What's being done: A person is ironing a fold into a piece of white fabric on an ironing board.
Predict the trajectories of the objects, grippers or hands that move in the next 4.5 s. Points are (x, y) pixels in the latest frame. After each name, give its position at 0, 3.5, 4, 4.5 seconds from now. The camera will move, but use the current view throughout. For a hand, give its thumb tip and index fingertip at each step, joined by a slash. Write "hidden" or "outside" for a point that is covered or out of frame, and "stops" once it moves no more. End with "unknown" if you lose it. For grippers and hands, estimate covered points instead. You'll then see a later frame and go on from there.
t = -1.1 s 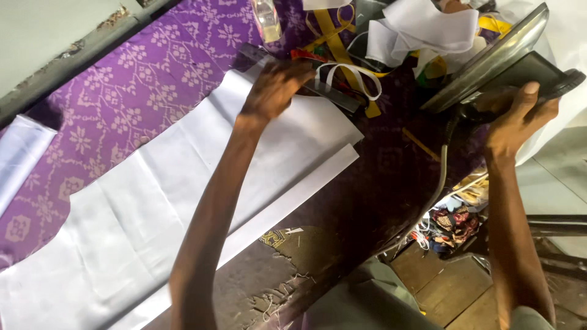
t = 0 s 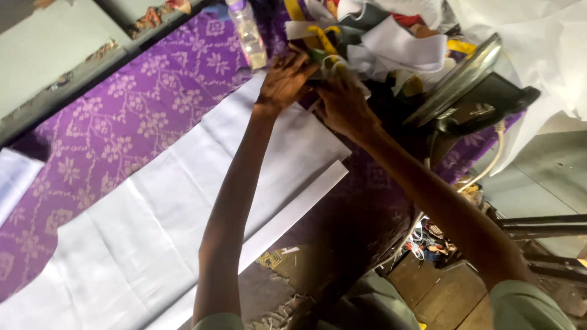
large white fabric piece: (170, 211) outside outside outside
left hand: (316, 84)/(324, 59) outside outside outside
right hand: (319, 104)/(318, 89) (280, 258)/(253, 232) (240, 326)/(214, 288) (244, 329)/(214, 290)

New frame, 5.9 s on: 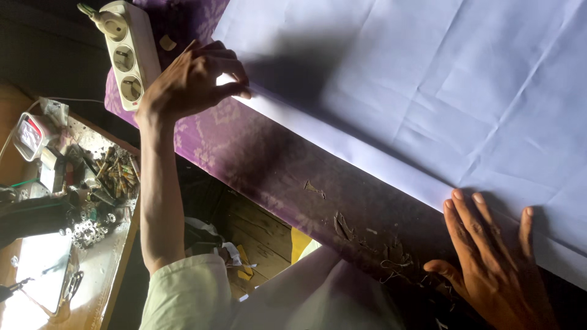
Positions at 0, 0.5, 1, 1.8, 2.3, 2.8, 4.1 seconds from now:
large white fabric piece: (449, 96) (448, 97) (450, 97) (479, 121) (473, 116) (479, 111) (448, 92)
left hand: (251, 92)/(245, 83) (254, 92)/(246, 90) (260, 94)/(250, 93) (269, 90)/(264, 68) (264, 91)/(250, 84) (260, 92)/(246, 84) (253, 90)/(250, 90)
right hand: (423, 267)/(448, 201) (420, 265)/(447, 201) (410, 255)/(441, 193) unknown

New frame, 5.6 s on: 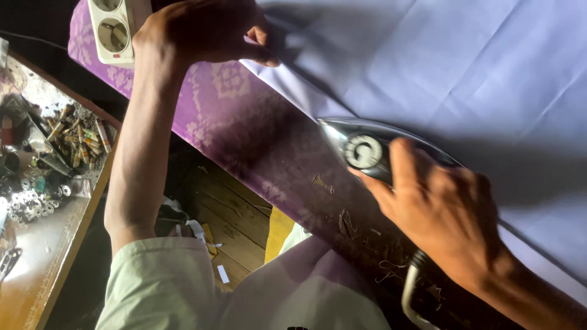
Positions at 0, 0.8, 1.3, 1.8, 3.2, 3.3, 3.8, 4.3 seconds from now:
black and silver electric iron: (394, 163) (495, 273) (470, 219) (479, 221) (422, 173) stops
large white fabric piece: (468, 92) (492, 142) (510, 124) (505, 123) (476, 106) (474, 101) (469, 93) (470, 96)
left hand: (275, 66)/(258, 63) (284, 68)/(262, 62) (344, 120)/(344, 89) (350, 113)/(332, 112) (295, 85)/(286, 75) (277, 75)/(273, 63) (264, 48)/(256, 41) (261, 48)/(260, 35)
right hand: (366, 180)/(402, 165) (463, 272)/(520, 297) (449, 236)/(499, 233) (455, 235)/(501, 237) (393, 186)/(436, 172) (393, 188)/(434, 167) (392, 189)/(438, 187) (392, 189)/(439, 184)

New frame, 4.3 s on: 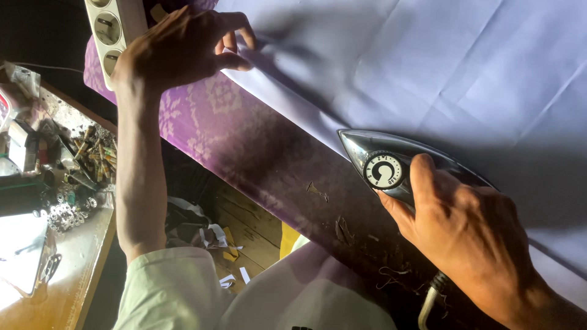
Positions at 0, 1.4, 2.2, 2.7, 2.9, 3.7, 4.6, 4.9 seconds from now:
black and silver electric iron: (410, 176) (411, 176) (409, 176) (410, 176) (406, 174) (339, 137) (325, 146) (358, 170)
large white fabric piece: (459, 96) (463, 96) (466, 98) (461, 97) (459, 95) (459, 90) (444, 87) (450, 84)
left hand: (246, 66)/(245, 53) (245, 60)/(242, 57) (263, 79)/(258, 81) (267, 81)/(255, 77) (267, 82)/(256, 79) stops
right hand: (381, 196)/(426, 189) (379, 193)/(426, 188) (382, 194)/(425, 188) (382, 192)/(427, 185) (380, 187)/(424, 179) (315, 141)/(355, 116) (302, 154)/(330, 124) (332, 177)/(363, 145)

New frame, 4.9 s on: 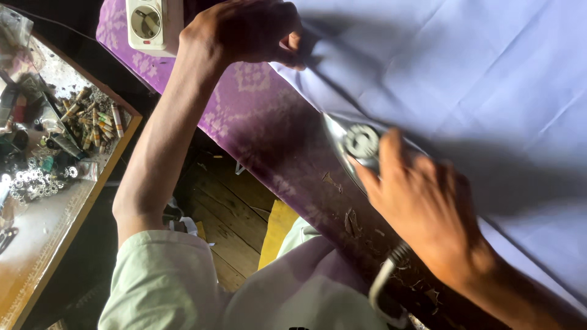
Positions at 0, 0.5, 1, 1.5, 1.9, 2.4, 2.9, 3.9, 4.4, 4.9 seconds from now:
black and silver electric iron: (383, 160) (435, 206) (374, 127) (357, 116) (367, 126) (371, 129) (376, 136) (358, 120) (356, 120) (347, 124)
large white fabric piece: (477, 92) (479, 95) (495, 84) (468, 79) (478, 83) (473, 80) (490, 93) (487, 96) (476, 92) (482, 98)
left hand: (301, 68)/(291, 64) (299, 69)/(292, 59) (301, 68)/(294, 58) (297, 66)/(294, 58) (292, 60)/(291, 54) (288, 55)/(288, 47) (284, 47)/(282, 43) (282, 52)/(285, 29) (282, 48)/(285, 29) (283, 45)/(283, 28)
right hand: (358, 165)/(391, 138) (412, 211)/(459, 213) (350, 128)/(385, 116) (336, 108)/(375, 102) (345, 118)/(386, 119) (346, 124)/(390, 124) (351, 127)/(393, 129) (334, 109)/(370, 108) (327, 105)/(367, 102) (321, 108)/(355, 104)

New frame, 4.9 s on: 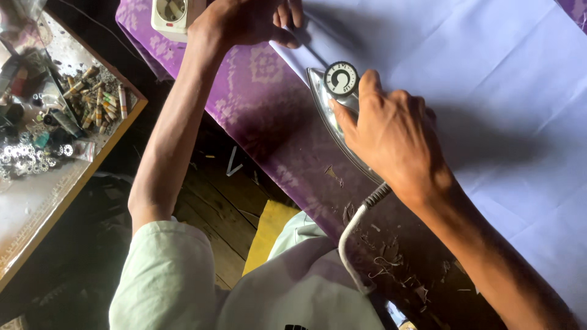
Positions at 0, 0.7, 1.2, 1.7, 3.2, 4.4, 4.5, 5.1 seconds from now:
black and silver electric iron: (356, 115) (315, 77) (398, 165) (428, 202) (409, 160) (406, 156) stops
large white fabric piece: (482, 92) (499, 121) stops
left hand: (297, 42)/(299, 27) (233, 9)/(254, 5) (299, 103)/(301, 57) (305, 110)/(305, 56) (309, 57)/(316, 39) (304, 47)/(301, 47) stops
right hand: (333, 98)/(364, 97) (289, 66)/(318, 49) (378, 153)/(411, 149) (407, 196)/(443, 197) (386, 154)/(421, 156) (379, 157)/(417, 153) stops

